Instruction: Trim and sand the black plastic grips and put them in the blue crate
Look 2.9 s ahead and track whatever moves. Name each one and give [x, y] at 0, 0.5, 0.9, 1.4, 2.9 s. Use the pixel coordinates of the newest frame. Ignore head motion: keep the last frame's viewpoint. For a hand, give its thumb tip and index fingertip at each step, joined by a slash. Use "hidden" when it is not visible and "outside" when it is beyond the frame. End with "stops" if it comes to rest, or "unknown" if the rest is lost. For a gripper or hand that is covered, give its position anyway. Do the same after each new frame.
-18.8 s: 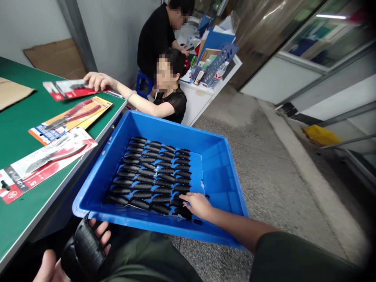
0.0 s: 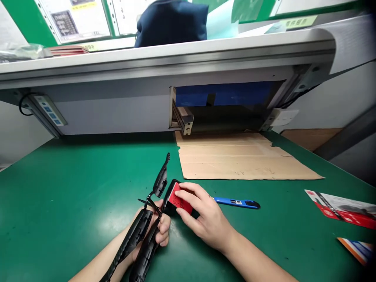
black plastic grips on a sprue: [150, 223] [150, 228] [151, 227] [152, 222] [170, 232]
red sanding pad: [180, 199] [173, 214] [174, 216] [191, 193] [179, 224]
left hand: [163, 197]/[161, 229] [164, 199]/[158, 232] [165, 203]/[157, 232] [165, 200]/[170, 226] [175, 216]/[181, 214]
right hand: [182, 207]/[175, 194] [179, 214]/[170, 202] [178, 216]/[169, 206] [191, 198]/[183, 188] [206, 184]/[203, 177]

